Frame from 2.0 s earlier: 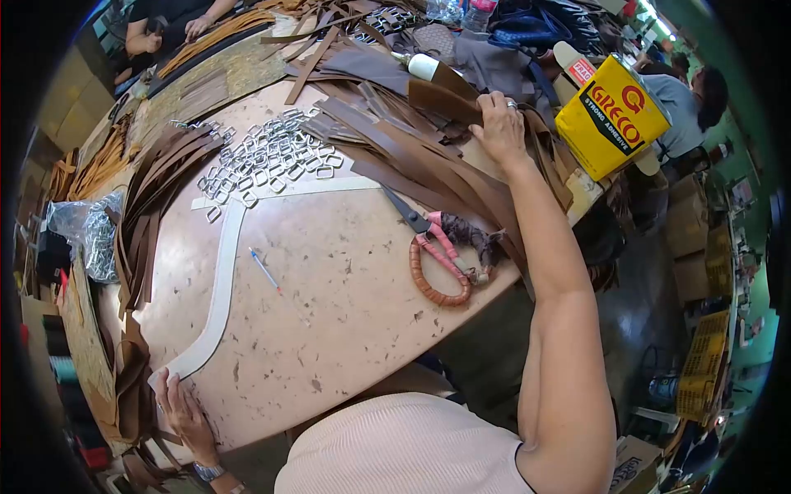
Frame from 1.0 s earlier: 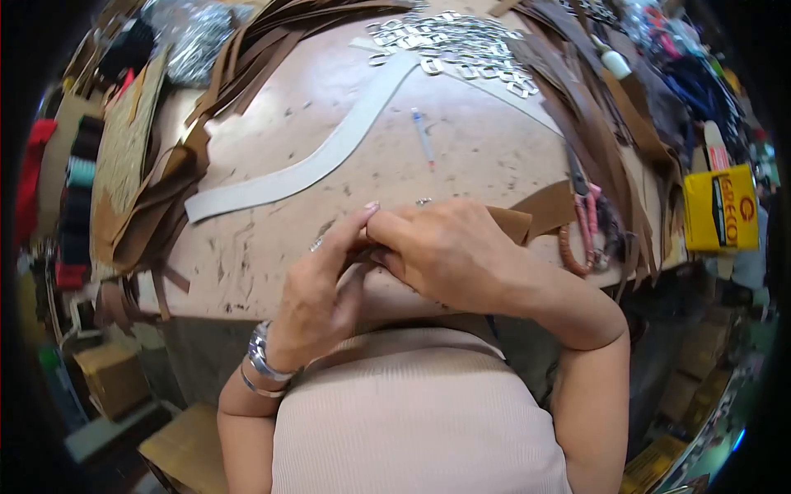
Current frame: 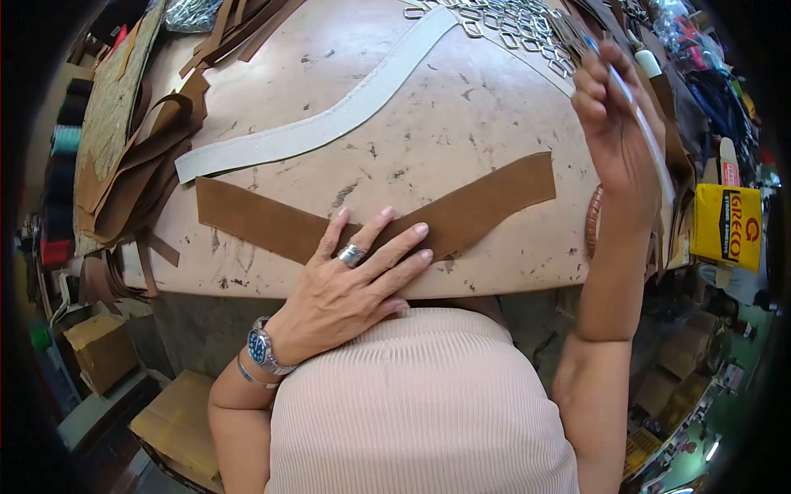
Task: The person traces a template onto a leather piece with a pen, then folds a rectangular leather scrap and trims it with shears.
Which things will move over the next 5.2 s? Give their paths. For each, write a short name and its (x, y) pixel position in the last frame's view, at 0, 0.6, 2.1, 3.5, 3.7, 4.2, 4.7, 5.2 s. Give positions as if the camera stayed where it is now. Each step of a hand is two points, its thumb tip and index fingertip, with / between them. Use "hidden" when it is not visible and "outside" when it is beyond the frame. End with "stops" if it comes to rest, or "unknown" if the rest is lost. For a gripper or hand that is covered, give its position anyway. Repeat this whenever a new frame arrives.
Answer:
curved brown leather piece: (426, 235) (415, 234) (410, 248) (388, 211) (400, 256) stops
curved white template: (346, 116) (346, 116) (382, 222) (384, 244) (381, 238) (378, 236) (390, 235) (406, 232)
clear pen with blue tip: (637, 114) (530, 210) (558, 194) (588, 189) (582, 191) (573, 197) (562, 189) (570, 189)
left hand: (402, 313)/(425, 256) (383, 271)/(408, 230) (355, 250)/(380, 215) (238, 228)/(223, 189) (229, 215)/(216, 181) (223, 215)/(213, 186) (230, 219)/(217, 193) (234, 215)/(216, 196)
right hand: (612, 72)/(593, 41) (506, 197)/(509, 169) (550, 177)/(553, 158) (566, 165)/(564, 153) (563, 169)/(566, 153) (561, 173)/(564, 156) (535, 174)/(546, 151) (538, 173)/(548, 152)

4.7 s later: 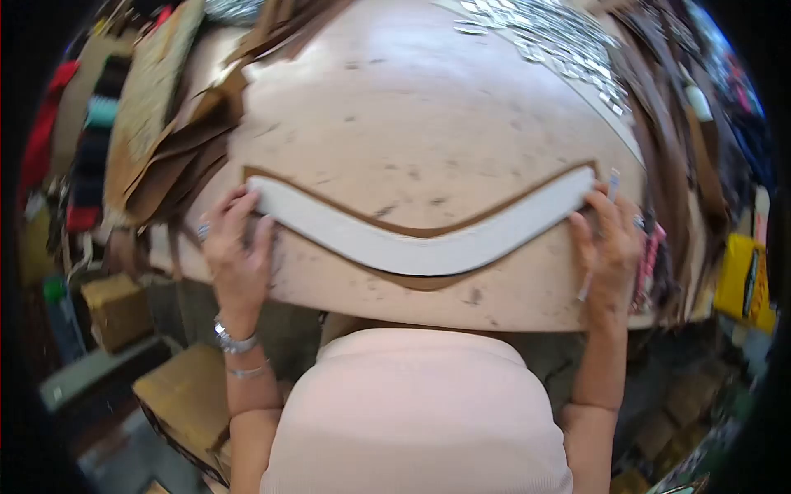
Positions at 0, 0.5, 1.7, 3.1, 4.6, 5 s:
clear pen with blue tip: (599, 235) (605, 236) (604, 235) (591, 242) (568, 262) (489, 300)
right hand: (576, 216)/(590, 194) (579, 215)/(592, 195) (573, 219)/(595, 197) (570, 219)/(577, 202) (553, 241)/(563, 220) (472, 282)/(464, 262)

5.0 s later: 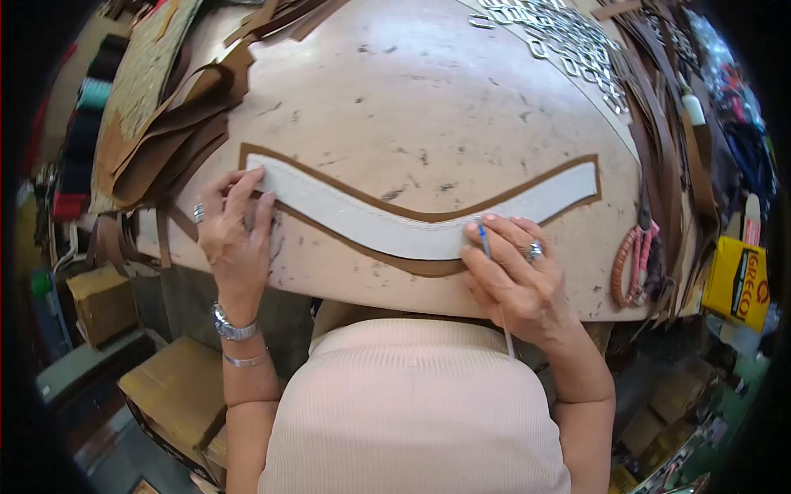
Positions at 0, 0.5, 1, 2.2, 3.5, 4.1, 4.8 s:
curved white template: (423, 241) (390, 238) (349, 227) (338, 244) (423, 241) (429, 240) (431, 242)
clear pen with blue tip: (497, 287) (458, 180) (258, 110) (309, 193) (500, 308) (506, 294) (503, 244)
left hand: (263, 196)/(257, 168) (299, 232)/(288, 192) (304, 230)/(289, 189) (230, 213)/(223, 168) (378, 269)/(411, 247) (386, 271)/(411, 246) (390, 275)/(410, 246)
right hand: (479, 269)/(472, 248) (421, 181)/(397, 167) (232, 145)/(241, 143) (278, 196)/(270, 194) (455, 287)/(449, 280) (458, 282)/(454, 276) (457, 226)/(450, 218)

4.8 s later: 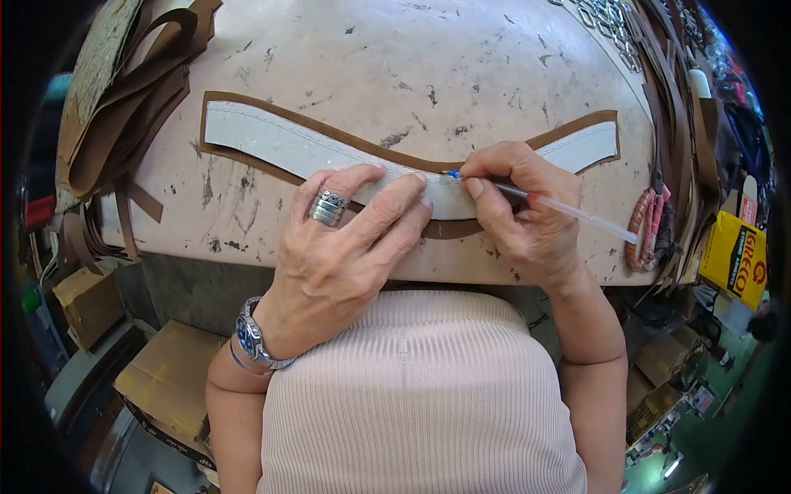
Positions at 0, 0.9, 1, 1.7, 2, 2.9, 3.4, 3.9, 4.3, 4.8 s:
curved brown leather piece: (445, 228) (445, 228) (445, 228) (445, 228) (445, 228) (445, 228) (445, 228) (445, 228) (445, 228) (502, 185)
curved white template: (442, 198) (623, 143) (625, 141) (623, 142) (626, 144) (620, 145) (625, 144) (620, 137) (620, 138) (590, 86)
clear pen with blue tip: (534, 200) (658, 188) (651, 202) (651, 197) (671, 177) (653, 210) (644, 212) (643, 208) (643, 210) (637, 214)
left hand: (392, 240)/(417, 202) (562, 165)/(594, 148) (565, 163)/(596, 146) (561, 161)/(594, 145) (557, 156)/(588, 146) (562, 172)/(587, 145) (566, 169)/(595, 143) (561, 160)/(591, 134) (563, 160)/(591, 135) (546, 101)/(576, 86)
right hand: (477, 178)/(469, 167) (637, 163)/(626, 157) (631, 178)/(621, 173) (629, 177)/(621, 173) (648, 150)/(638, 144) (632, 182)/(627, 174) (620, 184)/(622, 176) (618, 182)/(621, 173) (621, 181)/(619, 173) (617, 180)/(624, 164)

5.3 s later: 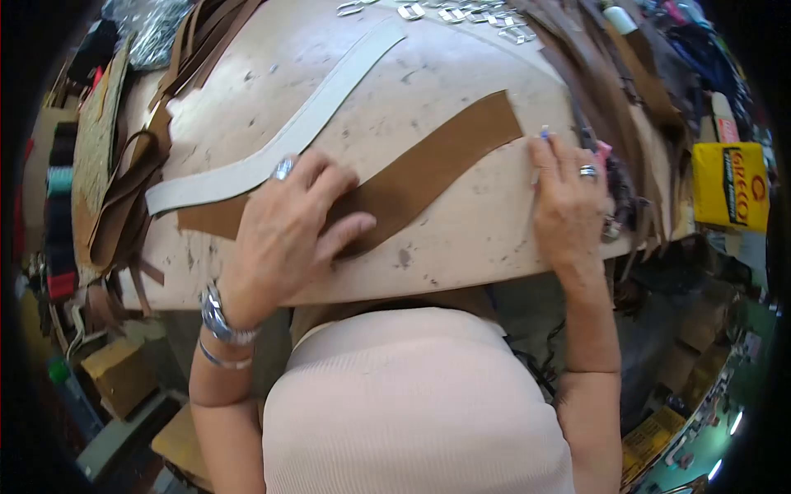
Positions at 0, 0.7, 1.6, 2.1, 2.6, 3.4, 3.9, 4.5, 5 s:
curved brown leather piece: (368, 212) (388, 197) (383, 225) (372, 247) (374, 225) (371, 226) (365, 230) (388, 220) (261, 205)
left hand: (353, 212)/(342, 181) (371, 227)/(357, 184) (358, 213)/(360, 186) (320, 233)/(328, 206) (199, 203)/(209, 184) (222, 241)/(207, 222) (198, 277)/(175, 268) (205, 241)/(198, 213) (133, 258)/(120, 238)
right hand: (545, 175)/(539, 138) (538, 175)/(543, 139) (449, 248)/(438, 218) (429, 227)/(407, 205) (470, 199)/(440, 165) (457, 200)/(442, 178) (396, 218)/(367, 185) (517, 91)/(530, 82) (436, 40)/(424, 5)

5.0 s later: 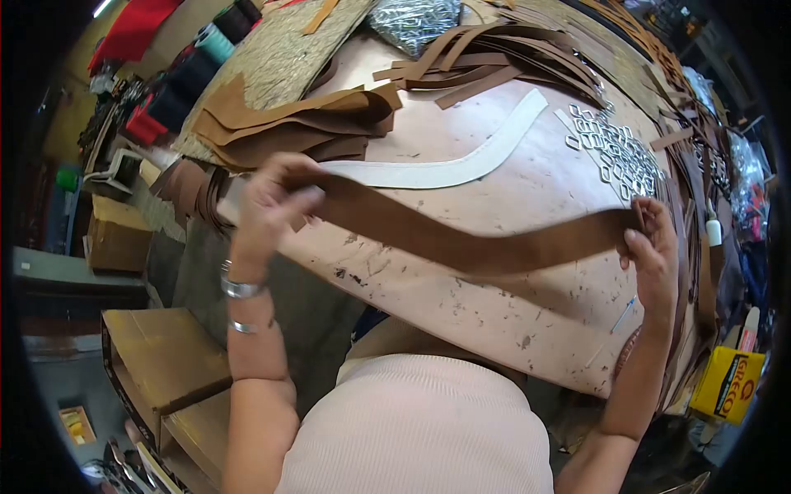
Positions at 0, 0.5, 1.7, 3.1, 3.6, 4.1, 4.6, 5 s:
curved brown leather piece: (482, 254) (263, 105) hidden hidden hidden hidden hidden hidden
clear pen with blue tip: (613, 330) (613, 330) (613, 330) (613, 330) (607, 321) (631, 328) (564, 319) (595, 301)
curved brown leather piece: (708, 284) hidden (706, 304) (696, 245) (492, 301) (503, 301) stops
left hand: (311, 193)/(312, 166) (152, 84)/(142, 75) (384, 206)/(403, 186) (521, 300)/(509, 202) (402, 266)/(427, 235) (461, 341)/(493, 297) (418, 180)/(432, 157) (423, 189)/(439, 162)
right hand: (629, 229)/(632, 198) (375, 81)/(375, 64) (703, 301)/(711, 300) (703, 315)/(712, 299) (604, 314)/(619, 295) (638, 319)/(639, 308) (556, 310)/(564, 295) (579, 295)/(593, 275)

